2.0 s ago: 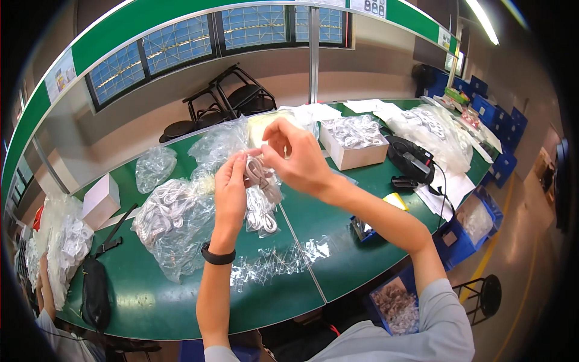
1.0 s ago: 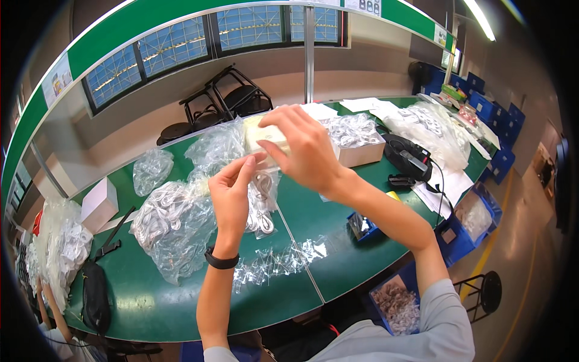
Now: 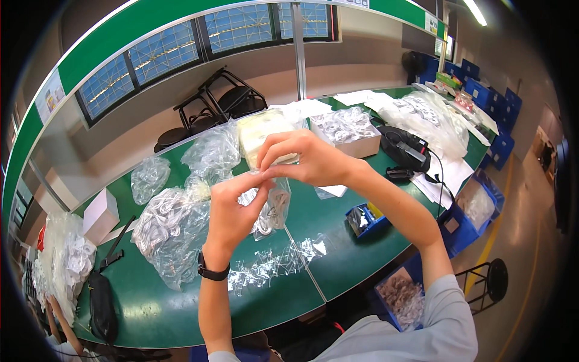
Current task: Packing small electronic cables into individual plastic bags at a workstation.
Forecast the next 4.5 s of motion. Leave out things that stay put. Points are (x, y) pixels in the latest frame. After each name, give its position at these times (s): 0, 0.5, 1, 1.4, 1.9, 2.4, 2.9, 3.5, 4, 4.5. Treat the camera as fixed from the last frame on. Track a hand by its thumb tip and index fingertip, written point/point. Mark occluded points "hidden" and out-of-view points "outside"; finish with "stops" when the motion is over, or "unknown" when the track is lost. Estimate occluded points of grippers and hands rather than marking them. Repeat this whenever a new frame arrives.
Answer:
white cable in clear bag: (274, 199) (278, 200) (261, 193) (265, 201) (265, 199) (287, 204) (294, 206) (291, 202) (306, 206) (309, 208)
left hand: (267, 185)/(270, 175) (265, 184)/(268, 178) (250, 174)/(252, 170) (256, 174)/(258, 172) (255, 175)/(258, 172) (277, 179)/(279, 173) (283, 182)/(286, 175) (280, 179)/(280, 171) (290, 182)/(287, 166) (285, 186)/(289, 180)
right hand: (270, 177)/(268, 171) (290, 137)/(286, 147) (314, 211)/(314, 211) (322, 259)/(318, 253) (329, 245)/(317, 236) (299, 182)/(292, 178) (308, 178)/(301, 177) (295, 213)/(294, 184) (309, 178)/(310, 177) (315, 174)/(314, 171)

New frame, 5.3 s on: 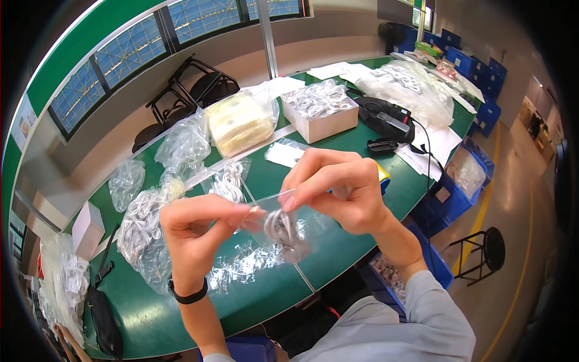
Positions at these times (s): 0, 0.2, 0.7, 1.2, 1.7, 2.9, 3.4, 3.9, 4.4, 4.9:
white cable in clear bag: (284, 232) (281, 232) (259, 240) (266, 227) (273, 202) (301, 104) hidden hidden hidden hidden
white cable in clear bag: hidden hidden hidden hidden hidden hidden hidden hidden (225, 188) (181, 183)
left hand: (238, 213)/(245, 206) (236, 224)/(248, 222) (229, 234)/(247, 220) (242, 240)/(239, 213) (256, 193)/(259, 184) (243, 201)/(243, 188) (318, 332)/(369, 329) outside/(340, 333) (165, 202)/(169, 182) (165, 158)/(173, 152)
right hand: (305, 199)/(291, 200) (310, 206)/(295, 213) (276, 246)/(271, 212) (278, 216)/(277, 207) (283, 175)/(283, 172) (304, 115)/(309, 104) (267, 195)/(259, 185) (226, 179)/(240, 176) (226, 205)/(234, 197) (184, 194)/(197, 183)

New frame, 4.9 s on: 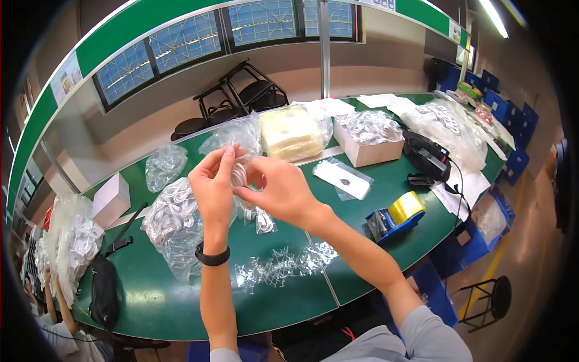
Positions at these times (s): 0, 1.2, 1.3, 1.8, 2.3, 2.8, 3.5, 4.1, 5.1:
white cable in clear bag: (240, 176) (266, 195) (265, 197) (260, 209) (273, 197) (278, 196) (265, 207) (271, 203) (306, 189)
left hand: (230, 149)/(237, 146) (253, 163)/(260, 161) (253, 165)/(260, 163) (259, 175)/(264, 174) (266, 165)/(270, 166) (261, 166)/(266, 166) (260, 172)/(264, 174) (269, 175)/(274, 175) (284, 176)/(288, 172)
right hand: (240, 187)/(255, 180) (266, 162)/(259, 153) (266, 165)/(259, 157) (263, 174)/(265, 169) (273, 158)/(273, 153) (299, 133)/(291, 139) (336, 244)/(337, 242) (329, 244)/(324, 218) (309, 167)/(310, 165)

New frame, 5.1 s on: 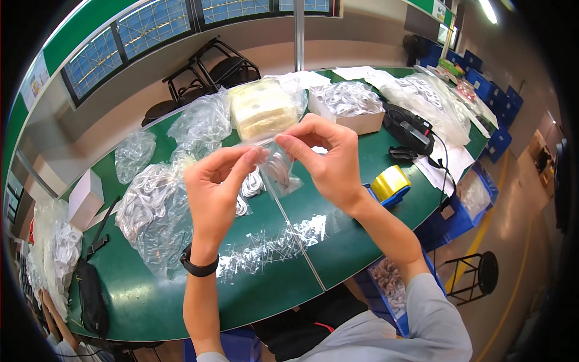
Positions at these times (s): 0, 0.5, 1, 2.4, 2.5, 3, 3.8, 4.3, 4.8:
white cable in clear bag: (280, 168) (286, 185) (284, 197) (284, 199) (283, 190) (337, 102) hidden hidden hidden
white cable in clear bag: hidden hidden hidden hidden hidden hidden (248, 158) (207, 149) (219, 159)
left hand: (253, 154)/(258, 149) (249, 170)/(251, 160) (245, 177)/(255, 160) (275, 175)/(276, 164) (265, 168)/(268, 161) (230, 146)/(245, 146) (223, 148)/(230, 150) (194, 134)/(211, 132) (233, 143)/(229, 135)
right hand: (282, 143)/(283, 140) (292, 153)/(287, 148) (300, 164)/(290, 149) (291, 175)/(290, 163) (298, 162)/(305, 161) (341, 109)/(343, 107) (254, 145)/(265, 145) (231, 178)/(230, 165) (235, 123)/(236, 125)

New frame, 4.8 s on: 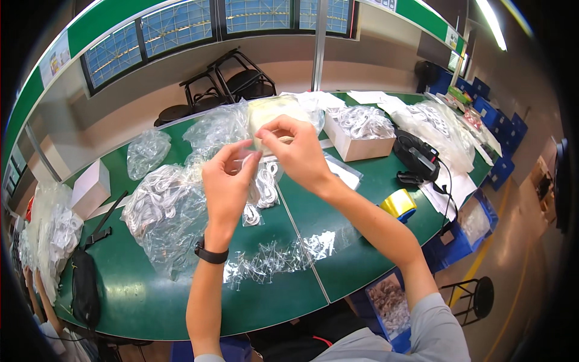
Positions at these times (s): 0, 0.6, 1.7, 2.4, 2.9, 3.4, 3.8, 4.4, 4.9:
white cable in clear bag: (242, 167) (263, 184) (278, 187) (267, 188) (264, 186) (261, 185) (263, 189) (285, 194) (312, 175)
thin adhesive backing strip: hidden hidden (302, 151) (316, 241) (324, 243) hidden hidden hidden hidden
left hand: (258, 154)/(254, 145) (249, 149)/(257, 145) (267, 159)/(271, 155) (261, 155)/(264, 153) unknown
right hand: (262, 134)/(261, 137) (272, 135)/(270, 130) (341, 128)/(331, 130) (322, 254)/(322, 241) (322, 300)/(317, 261) (321, 304)/(314, 267) (322, 296)/(316, 266) (304, 178)/(301, 171) (316, 155)/(312, 156)

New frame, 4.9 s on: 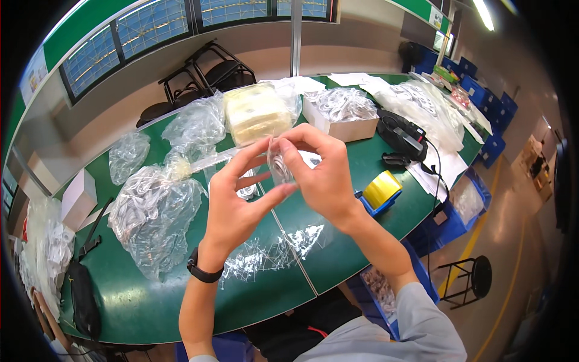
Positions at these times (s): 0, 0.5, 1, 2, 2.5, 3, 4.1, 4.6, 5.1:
white cable in clear bag: (281, 165) (238, 175) (205, 173) (232, 180) (231, 188) (235, 180) (235, 179) (299, 81) hidden
left hand: (291, 183)/(272, 138) (221, 151)/(220, 142) (172, 145)/(177, 138) (190, 173)/(191, 150) (188, 189)/(191, 178) (189, 201)/(197, 182) (206, 150)/(216, 144) (203, 149)/(205, 141) (188, 149)/(189, 142)
right hand: (284, 144)/(281, 145) (240, 139)/(242, 133) (213, 127)/(212, 127) (252, 150)/(233, 135) (259, 163)/(236, 162) (245, 164)/(232, 153) (226, 142)/(218, 136) (306, 73)/(309, 74) (269, 138)/(280, 139)

